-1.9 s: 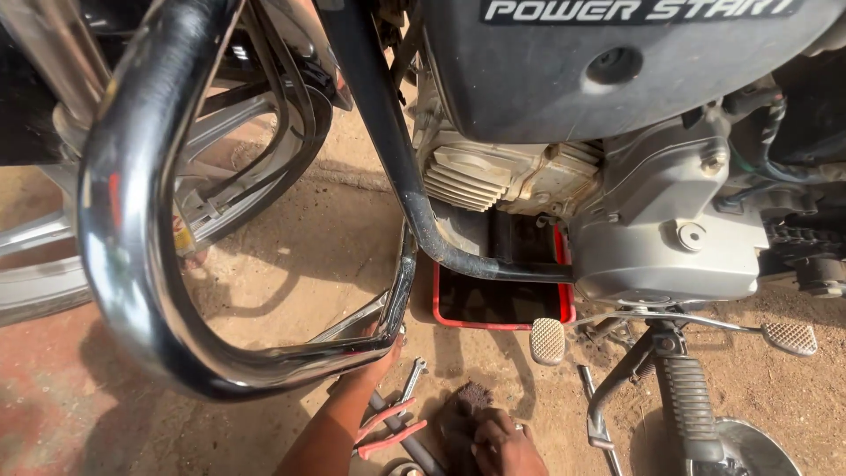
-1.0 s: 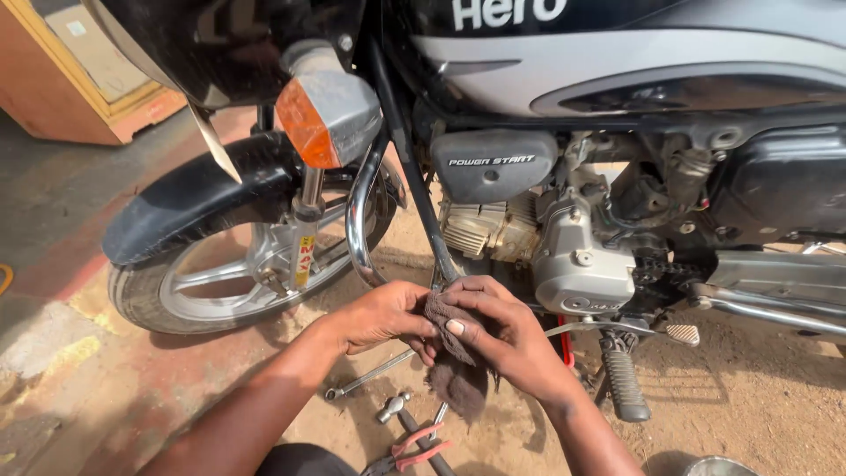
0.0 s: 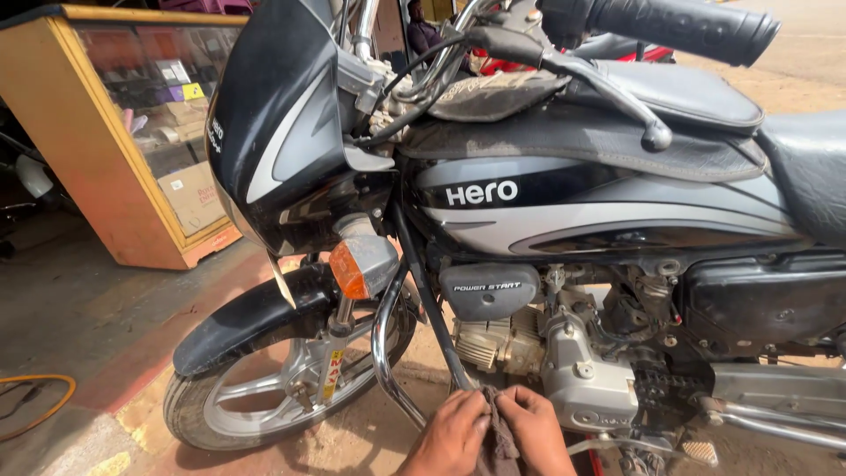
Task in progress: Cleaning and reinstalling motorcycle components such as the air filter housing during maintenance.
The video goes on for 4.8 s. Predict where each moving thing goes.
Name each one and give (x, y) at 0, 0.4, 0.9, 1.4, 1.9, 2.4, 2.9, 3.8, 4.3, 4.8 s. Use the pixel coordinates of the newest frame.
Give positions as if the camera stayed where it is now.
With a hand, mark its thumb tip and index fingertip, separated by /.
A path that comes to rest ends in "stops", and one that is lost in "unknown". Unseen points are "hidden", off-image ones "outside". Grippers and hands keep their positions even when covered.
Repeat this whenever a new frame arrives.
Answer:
dark brown cloth rag: (497, 436) (493, 422) (543, 407) (501, 434) (496, 394) (532, 447) (500, 436) (496, 432) (505, 440) (518, 435)
small metal drain bolt: (481, 391) (483, 384) (485, 373) (487, 380) (488, 386) (489, 391) hidden hidden hidden hidden
left hand: (482, 408)/(475, 402) (486, 404)/(483, 396) (483, 380)/(480, 366) (494, 397)/(495, 385) (481, 378)/(492, 366) (487, 377)/(495, 395) (487, 378)/(518, 391) (479, 390)/(497, 400) (492, 402)/(501, 404) (500, 410)/(508, 402)
right hand: (498, 397)/(495, 401) (503, 400)/(507, 400) (565, 364)/(549, 359) (519, 374)/(522, 372) (494, 389)/(498, 357) (533, 376)/(531, 385) (497, 382)/(501, 386) (496, 410)/(500, 398) (510, 402)/(514, 394) (524, 410)/(520, 389)

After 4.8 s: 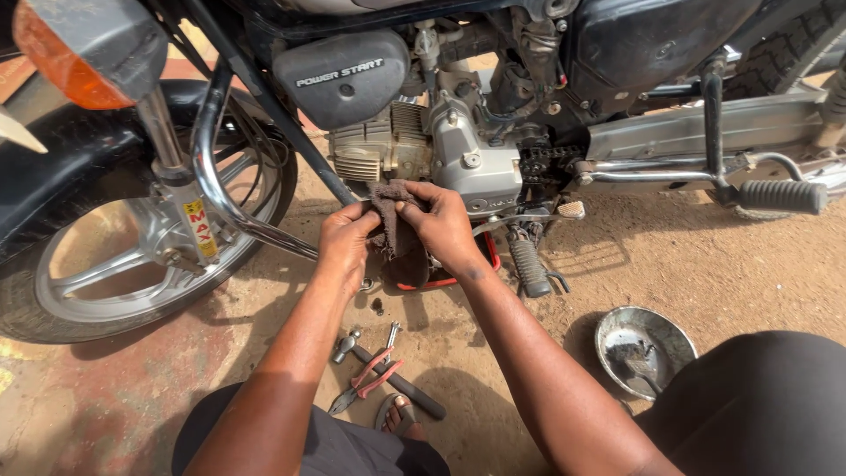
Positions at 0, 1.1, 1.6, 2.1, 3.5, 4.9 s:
dark brown cloth rag: (397, 231) (402, 228) (402, 227) (411, 243) (431, 331) (402, 87)
small metal drain bolt: hidden hidden hidden hidden (355, 192) (254, 134)
left hand: (377, 212)/(385, 202) (375, 212)/(380, 199) (381, 217)/(386, 210) (394, 226)/(395, 222) (355, 201)/(349, 178) (231, 135)/(263, 136)
right hand: (399, 205)/(393, 184) (397, 207)/(394, 189) (402, 213)/(395, 191) (405, 212)/(406, 205) (407, 308)/(399, 297) (422, 89)/(431, 51)

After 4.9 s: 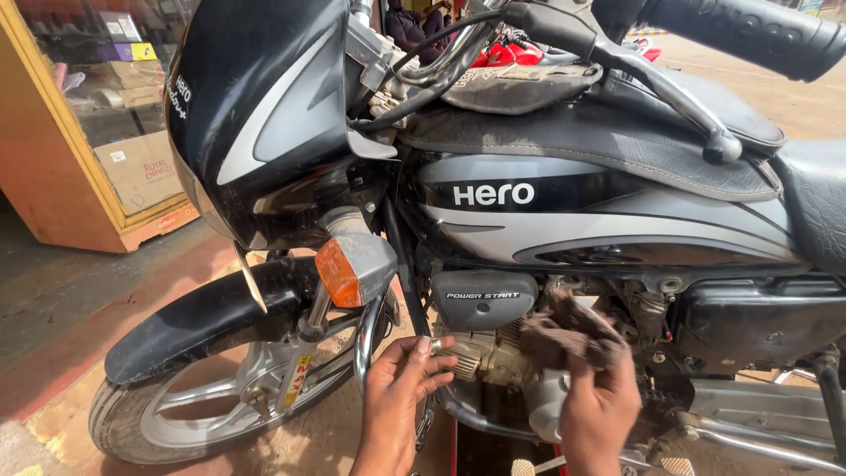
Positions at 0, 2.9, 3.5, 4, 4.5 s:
dark brown cloth rag: (553, 337) (767, 209) (476, 252) (794, 255) (741, 249)
small metal drain bolt: (438, 344) (406, 357) hidden hidden hidden
left hand: (425, 342)/(440, 345) (399, 356)/(400, 361) unknown
right hand: (570, 344)/(580, 319) (701, 216)/(747, 169) (447, 283)/(456, 240) (765, 230)/(819, 282) (724, 230)/(799, 257)

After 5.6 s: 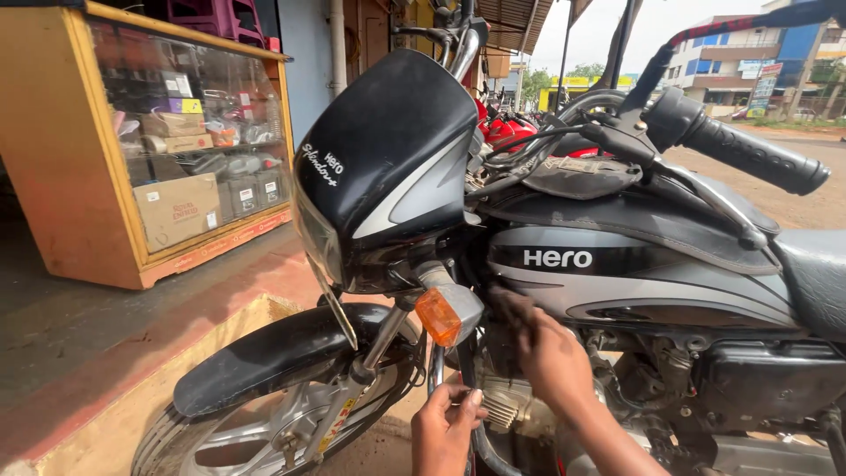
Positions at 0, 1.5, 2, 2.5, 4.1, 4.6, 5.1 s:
dark brown cloth rag: (509, 311) (518, 232) (361, 309) (347, 297) outside outside outside
left hand: (475, 393)/(476, 394) (501, 412)/(489, 413) unknown
right hand: (522, 326)/(525, 313) (520, 236)/(491, 241) (375, 342)/(383, 289) (357, 335)/(342, 311) outside outside outside

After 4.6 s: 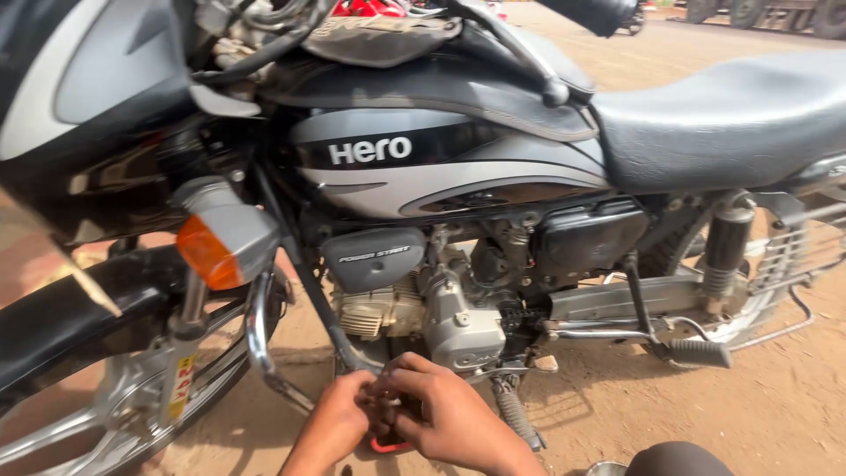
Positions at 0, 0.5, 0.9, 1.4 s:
dark brown cloth rag: (386, 403) outside stops
left hand: (391, 404)/(388, 395) (440, 390)/(425, 390) (416, 347)/(404, 341) (339, 308)/(327, 290)
right hand: (388, 415)/(372, 395) (434, 409)/(434, 392) (455, 406)/(442, 390) (474, 410)/(469, 403)

